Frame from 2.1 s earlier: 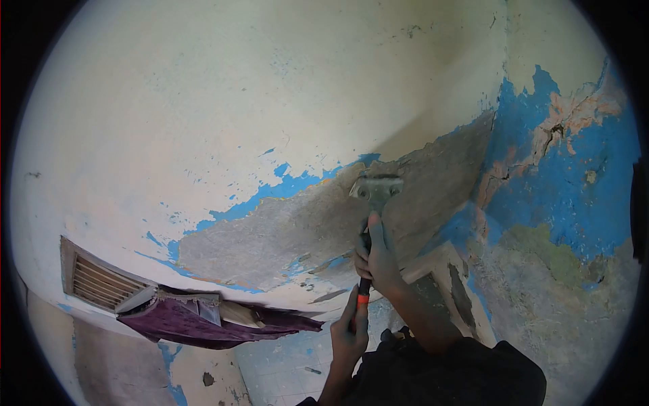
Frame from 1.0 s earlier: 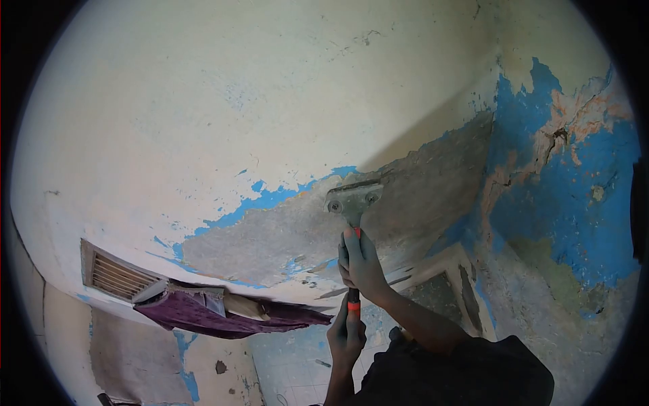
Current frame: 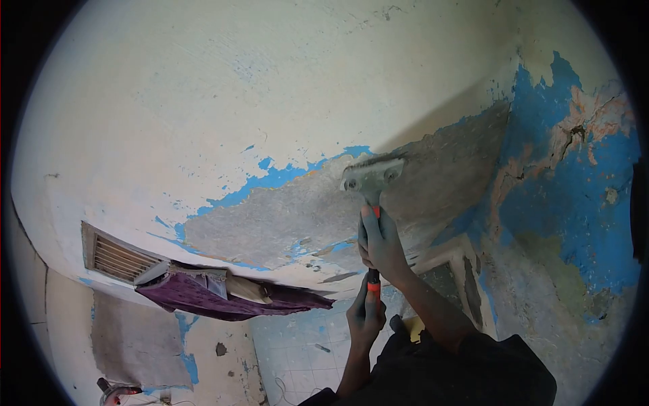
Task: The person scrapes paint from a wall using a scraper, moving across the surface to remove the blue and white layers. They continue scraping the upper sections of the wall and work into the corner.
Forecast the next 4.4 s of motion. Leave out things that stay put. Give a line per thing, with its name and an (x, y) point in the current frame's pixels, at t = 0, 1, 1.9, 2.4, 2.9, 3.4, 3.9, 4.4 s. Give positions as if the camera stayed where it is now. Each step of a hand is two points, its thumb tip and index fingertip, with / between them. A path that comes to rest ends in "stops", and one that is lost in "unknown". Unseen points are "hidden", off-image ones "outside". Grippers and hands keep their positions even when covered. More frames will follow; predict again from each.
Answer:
paint scraper with orange and black handle: (373, 210) (372, 204) (382, 210) (382, 213) (386, 209) (417, 187) (410, 210) (421, 202)
left hand: (372, 291)/(369, 275) (362, 294)/(363, 277) (365, 299)/(363, 282) (367, 300)/(364, 283) (367, 291)/(363, 274) (391, 272)/(397, 265) (405, 225)/(415, 223) (437, 200)/(436, 218)
right hand: (365, 207)/(368, 229) (361, 205)/(364, 229) (375, 201)/(372, 226) (377, 204)/(375, 228) (384, 193)/(377, 216) (411, 193)/(403, 214) (417, 232)/(410, 238) (435, 280)/(433, 279)

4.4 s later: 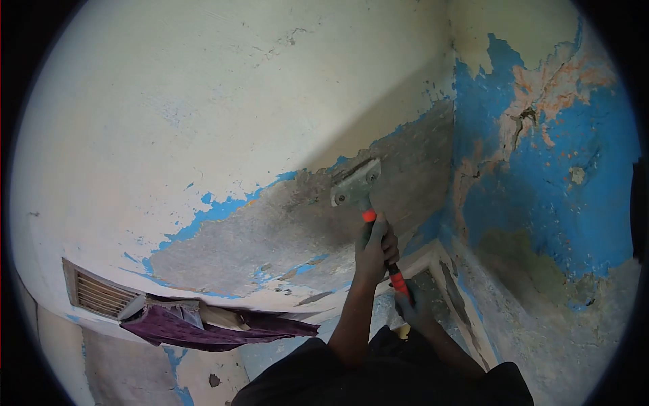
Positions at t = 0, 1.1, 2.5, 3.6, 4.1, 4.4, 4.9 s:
paint scraper with orange and black handle: (369, 217) (357, 223) (357, 210) (342, 209) (348, 231) (350, 231) (348, 222)
left hand: (381, 213)/(383, 232) (379, 216)/(370, 239) (380, 205)/(373, 225) (354, 220)/(344, 237) (360, 230)/(352, 250) (362, 232)/(350, 248) (353, 229)/(343, 245)
right hand: (396, 293)/(395, 291) (389, 296)/(396, 300) (385, 285)/(394, 288) (361, 290)/(367, 302) (368, 302)/(377, 312) (365, 299)/(374, 309) (371, 301)/(381, 291)

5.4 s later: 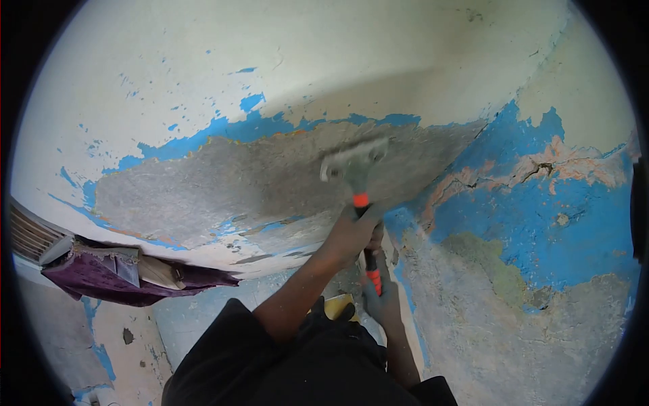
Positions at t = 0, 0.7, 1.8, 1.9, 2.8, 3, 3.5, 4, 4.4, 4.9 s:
paint scraper with orange and black handle: (361, 201) (368, 196) (355, 203) (352, 206) (324, 210) (321, 212) (311, 214) (308, 202) (389, 197) (403, 185)
left hand: (386, 205)/(372, 223) (390, 199)/(379, 218) (381, 206)/(366, 223) (376, 213)/(360, 231) (351, 207)/(330, 229) (346, 209)/(326, 230) (334, 212)/(313, 234) (341, 204)/(324, 224) (417, 205)/(401, 218) (431, 188)/(416, 203)
right hand: (361, 278)/(366, 290) (364, 278)/(367, 291) (351, 284)/(356, 295) (349, 287)/(354, 298) (328, 293)/(336, 295) (324, 297)/(331, 300) (316, 295)/(324, 299) (320, 285)/(328, 287) (363, 288)/(367, 284) (389, 271)/(397, 267)

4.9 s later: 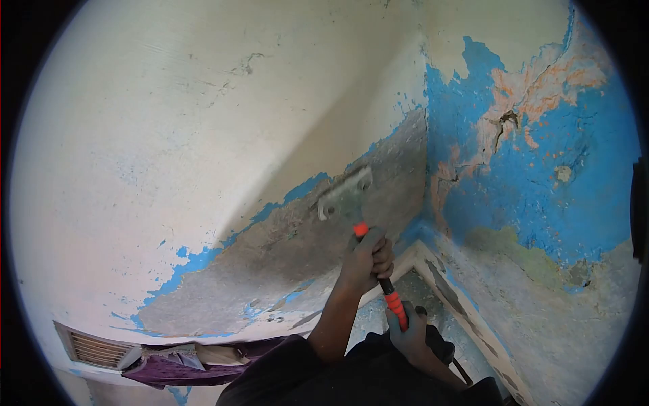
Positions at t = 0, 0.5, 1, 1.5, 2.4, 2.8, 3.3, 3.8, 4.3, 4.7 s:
paint scraper with orange and black handle: (361, 230) (359, 239) (364, 227) (370, 220) (390, 216) (392, 207) (401, 194) (408, 190) stops
left hand: (381, 225)/(370, 248) (381, 233)/(370, 255) (387, 223)/(376, 244) (396, 213)/(383, 233) (416, 205)/(407, 226) (417, 200)/(408, 221) (428, 189)/(418, 210) (433, 184)/(425, 205) (432, 183)/(423, 205) (436, 183)/(428, 204)
right hand: (388, 311)/(396, 304) (382, 318)/(392, 311) (393, 310)/(401, 305) (398, 299)/(408, 294) (425, 285)/(434, 282) (427, 281)/(437, 278) (438, 275)/(446, 274) (441, 269)/(450, 270) stops

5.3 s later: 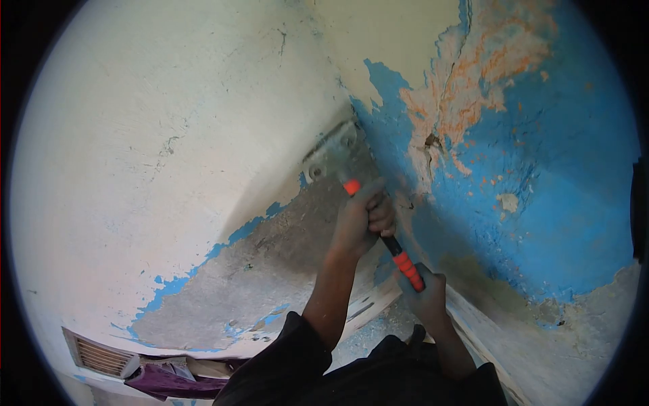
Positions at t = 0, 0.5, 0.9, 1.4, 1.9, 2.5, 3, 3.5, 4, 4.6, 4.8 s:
paint scraper with orange and black handle: (352, 188) (363, 208) (360, 203) (351, 193) (359, 228) (340, 208) (346, 237) (334, 235) (317, 231) (319, 264) (298, 247)
left hand: (378, 180)/(365, 206) (388, 201)/(376, 222) (384, 196)/(372, 219) (376, 186)/(363, 212) (379, 218)/(369, 242) (361, 199)/(349, 225) (363, 228)/(352, 250) (347, 233)/(335, 253) (326, 236)/(315, 255) (329, 268)/(321, 281) (305, 259)/(295, 275)
right hand: (397, 276)/(408, 281) (398, 282)/(409, 285) (397, 283)/(409, 287) (396, 277)/(409, 280) (397, 292)/(410, 295) (386, 282)/(401, 285) (386, 294)/(395, 295) (376, 304)/(384, 303) (359, 309)/(366, 311) (350, 325)/(359, 327) (338, 326)/(347, 327)

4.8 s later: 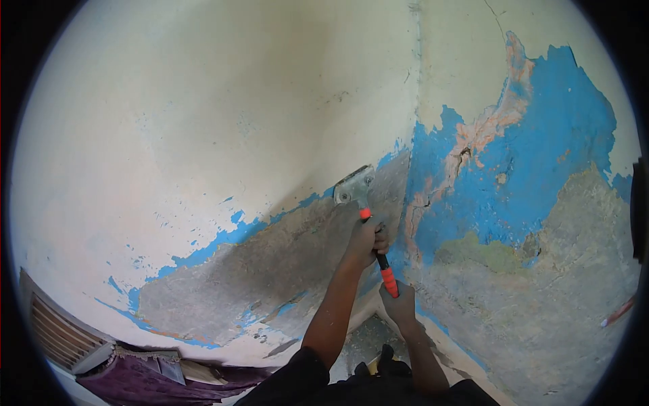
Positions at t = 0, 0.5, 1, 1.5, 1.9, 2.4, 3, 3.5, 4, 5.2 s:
paint scraper with orange and black handle: (365, 214) (360, 229) (353, 240) (361, 226) (355, 233) (365, 220) (373, 219) (375, 217) (380, 204) (343, 240)
left hand: (383, 216)/(373, 230) (376, 229)/(367, 246) (349, 246)/(367, 251) (356, 232)/(373, 236) (352, 239)/(369, 244) (362, 224)/(380, 230) (370, 222)/(386, 224) (371, 221)/(386, 222) (377, 206)/(393, 211) (332, 242)/(355, 259)
right hand: (382, 290)/(387, 293) (380, 304)/(385, 307) (370, 314)/(376, 319) (369, 313)/(373, 316) (365, 318)/(371, 323) (369, 311)/(374, 316) (384, 305)/(389, 310) (380, 308)/(383, 311) (378, 288)/(383, 293) (366, 301)/(367, 322)

